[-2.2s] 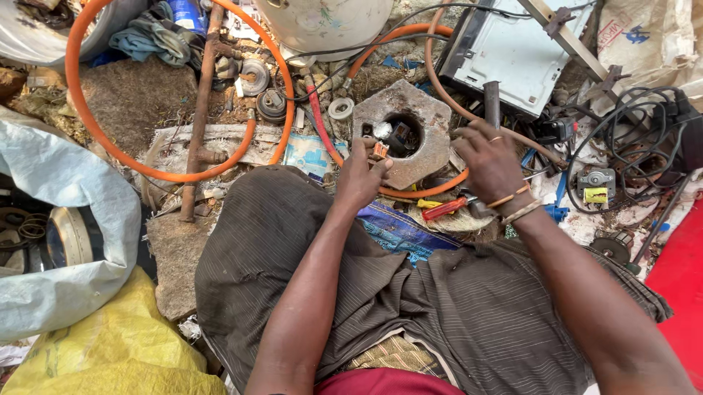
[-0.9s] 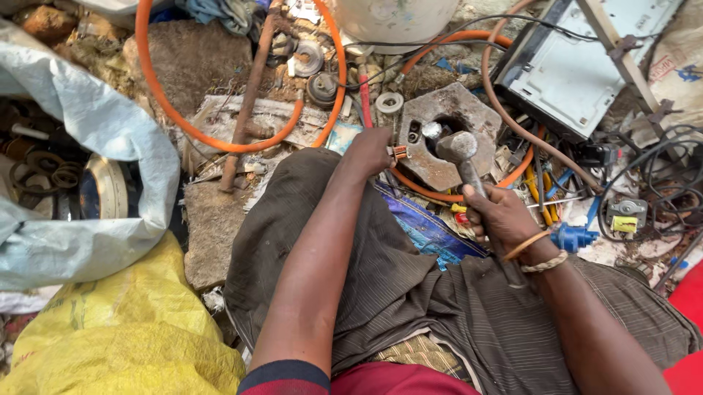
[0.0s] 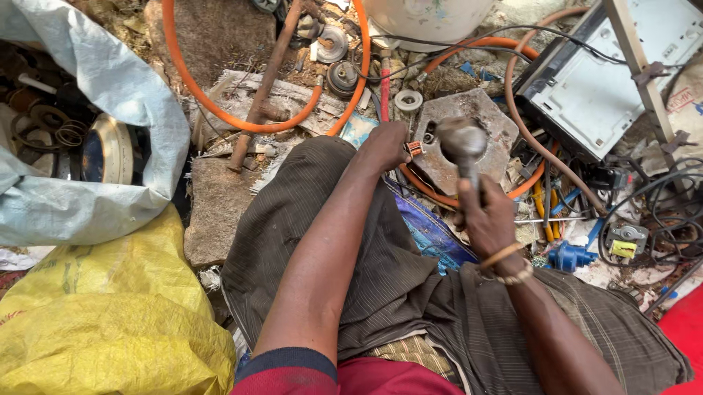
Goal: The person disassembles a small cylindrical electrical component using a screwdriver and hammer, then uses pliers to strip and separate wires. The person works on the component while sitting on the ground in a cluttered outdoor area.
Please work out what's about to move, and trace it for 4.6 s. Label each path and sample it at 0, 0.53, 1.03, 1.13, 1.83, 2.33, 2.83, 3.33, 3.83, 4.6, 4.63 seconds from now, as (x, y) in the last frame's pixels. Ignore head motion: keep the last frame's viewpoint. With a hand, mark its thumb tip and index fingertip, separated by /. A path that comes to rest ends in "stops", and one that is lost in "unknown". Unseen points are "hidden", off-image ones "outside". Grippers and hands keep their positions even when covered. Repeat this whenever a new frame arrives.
metal-handled hammer: (471, 179) (479, 180) (478, 176) (501, 179) (463, 181) (466, 181) (510, 215) (568, 220) stops
small copper-wound electrical component: (413, 149) (415, 149) (415, 153) (415, 154) (412, 150) (406, 150) (421, 143) (487, 185) (516, 200) (513, 216) (515, 216)
left hand: (408, 161)/(400, 143) (407, 161)/(398, 147) (403, 162)/(399, 150) (402, 162)/(397, 152) (405, 159)/(400, 144) (403, 163)/(397, 140) (430, 154)/(423, 141) (488, 181)/(489, 165) (502, 208)/(505, 182) (511, 194)/(516, 194) (511, 197)/(516, 195)
right hand: (465, 182)/(459, 192) (472, 190)/(474, 199) (473, 188)/(477, 198) (475, 189)/(476, 195) (454, 182)/(460, 195) (454, 184)/(456, 201) (494, 191)/(495, 199) (500, 202)/(498, 189) (519, 213)/(543, 196) (507, 229)/(515, 203) (510, 229)/(519, 203)

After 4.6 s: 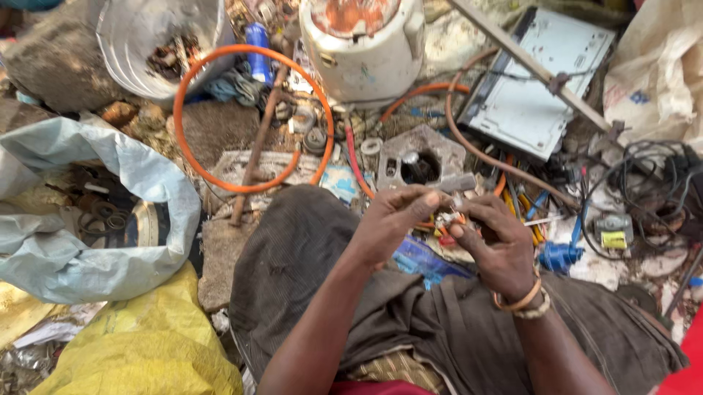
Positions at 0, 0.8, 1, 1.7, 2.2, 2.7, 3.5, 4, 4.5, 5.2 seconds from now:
small copper-wound electrical component: (450, 218) (457, 216) (467, 218) (425, 191) (354, 105) (389, 189) (381, 188) (395, 187) stops
flat dark metal chisel: hidden hidden hidden hidden hidden hidden hidden (539, 212) (402, 183) (399, 174)
left hand: (435, 202)/(446, 201) (454, 226)/(443, 204) (458, 218)/(449, 207) (411, 184)/(418, 170) (356, 110)/(353, 99) (391, 195)/(387, 183) (378, 197)/(385, 176) (390, 199)/(394, 180) (392, 200)/(398, 183) (396, 196)/(399, 178)
right hand: (451, 230)/(455, 208) (457, 228)/(470, 208) (462, 226)/(474, 209) (469, 211)/(476, 196) (494, 194)/(497, 189) (558, 182)/(558, 177) (498, 241)/(492, 223) (547, 221)/(548, 209) (412, 184)/(404, 174) (408, 186)/(397, 168)

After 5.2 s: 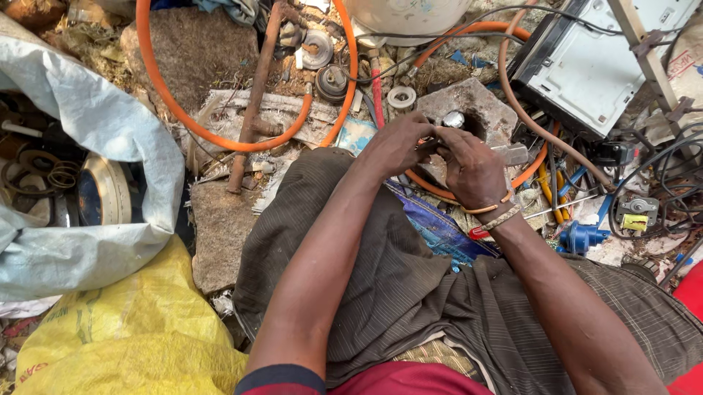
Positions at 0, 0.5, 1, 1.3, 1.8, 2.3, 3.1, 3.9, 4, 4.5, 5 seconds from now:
metal-handled hammer: (510, 168) (510, 168) (510, 168) (510, 168) (510, 168) (510, 168) (504, 188) (481, 181) (472, 191) (485, 275) (453, 278)
flat dark metal chisel: (433, 134) (436, 139) (430, 129) (428, 130) (434, 133) (438, 146) (440, 140) (435, 135) (446, 123) (398, 91) (370, 123)
left hand: (421, 158)/(428, 137) (422, 141)/(429, 135) (427, 143)/(422, 131) (427, 145)/(417, 133) (426, 146)/(419, 141) (402, 149)/(411, 145) (435, 146)/(434, 135) (431, 139)/(433, 129) (427, 139)/(432, 127) (404, 104)/(397, 94) (392, 149)/(409, 117)
right hand: (445, 151)/(437, 129) (436, 157)/(446, 144) (540, 146)/(544, 138) (521, 150)/(514, 145) (442, 150)/(455, 119) (444, 149)/(440, 131) (484, 165)/(524, 138) (486, 191)/(497, 176) (463, 207)/(476, 186) (475, 254)/(469, 257) (445, 262)/(459, 239)

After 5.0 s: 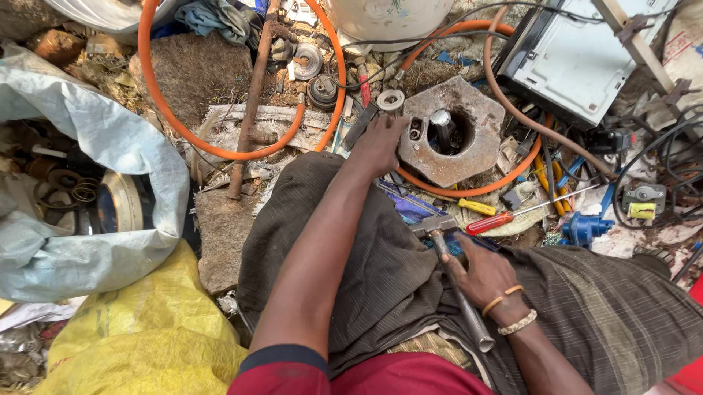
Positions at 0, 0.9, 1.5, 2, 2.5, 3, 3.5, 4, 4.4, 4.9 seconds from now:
small copper-wound electrical component: hidden (507, 238) (511, 248) (522, 246) (526, 246) (495, 231) (345, 116) (371, 134) (372, 132) (369, 128)
blue-handled cutting pliers: (593, 178) (593, 178) (593, 178) (593, 178) (593, 178) (593, 178) (593, 178) (593, 178) (589, 183) (666, 173)
left hand: (389, 150)/(403, 118) (501, 243)/(506, 224) (500, 220)/(505, 221) (517, 238)/(513, 221) (520, 253)/(514, 236) (486, 220)/(481, 218) (326, 95)/(334, 91) (365, 124)/(368, 113) stops
right hand: (445, 259)/(459, 236) (495, 249)/(502, 228) (497, 251)/(517, 243) (513, 254)/(519, 234) (511, 248)/(515, 231) (512, 242)/(515, 225) outside (550, 179)/(549, 180) (537, 184)/(543, 189) (701, 160)/(695, 155)

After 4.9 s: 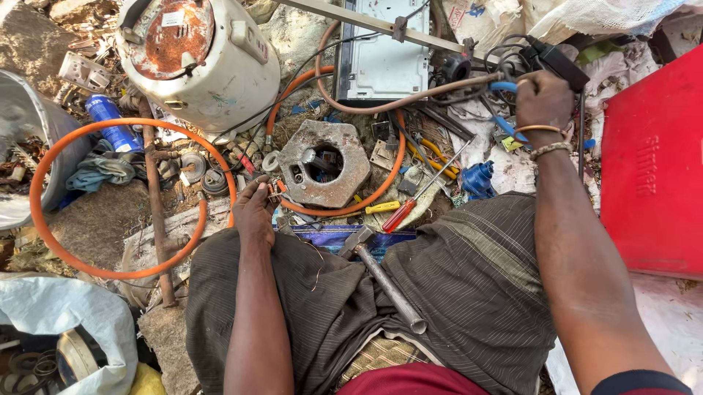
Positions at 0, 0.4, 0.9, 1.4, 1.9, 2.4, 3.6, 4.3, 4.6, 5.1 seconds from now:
small copper-wound electrical component: (272, 190) (275, 185) (273, 188) (307, 183) (326, 198) (323, 204) (186, 240) (264, 202) (361, 208) (382, 199)
blue-handled cutting pliers: (494, 108) (506, 110) (407, 137) (370, 184) (362, 193) (358, 198) (383, 182) (472, 149) (470, 163) (470, 163)
left hand: (262, 186)/(264, 179) (261, 181)/(267, 176) (260, 180)/(265, 175) (299, 188)/(291, 164) (326, 204)/(311, 172) (326, 209)/(323, 182) (168, 242)/(167, 235) (237, 197)/(241, 183) (341, 193)/(343, 181) (387, 219)/(370, 193)
right hand: (526, 82)/(521, 80) (608, 72)/(591, 66) (415, 158)/(418, 146) (382, 207)/(367, 195) (406, 208)/(382, 173) (395, 214)/(377, 179) (391, 198)/(395, 165) (457, 159)/(472, 126) (378, 211)/(372, 194) (391, 201)/(387, 190)

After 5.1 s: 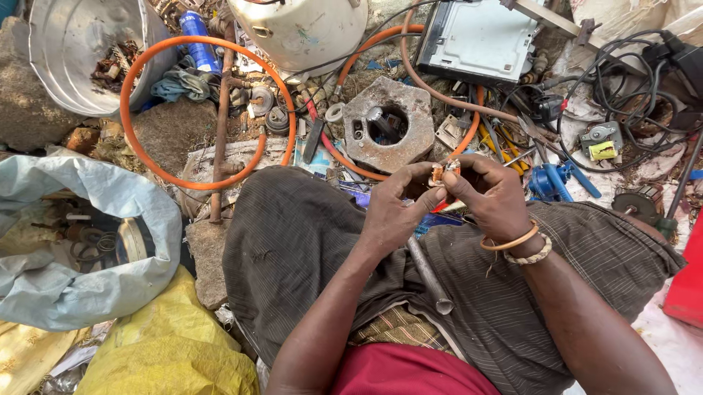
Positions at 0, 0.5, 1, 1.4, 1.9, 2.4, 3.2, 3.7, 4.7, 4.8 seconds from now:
small copper-wound electrical component: (443, 173) (464, 161) (460, 168) (463, 163) (463, 165) (441, 193) (453, 186) (442, 181) (348, 162) (348, 159)
long thin copper wire: hidden hidden hidden (429, 176) (438, 191) (264, 212) (261, 171) stops
left hand: (444, 195)/(432, 165) (447, 192)/(437, 169) (430, 187)/(428, 184) (418, 180)/(416, 181) (433, 196)/(430, 189) (344, 156)/(342, 154) (434, 206)/(429, 191) (441, 198)/(433, 166) (349, 164)/(350, 155) (351, 160)/(353, 153)
right hand: (452, 178)/(450, 167) (469, 166)/(467, 154) (466, 170)/(460, 155) (463, 171)/(467, 152) (459, 173)/(462, 156) (442, 204)/(441, 186) (460, 190)/(451, 174) (446, 186)/(444, 162) (540, 167)/(563, 155) (536, 183)/(564, 166)

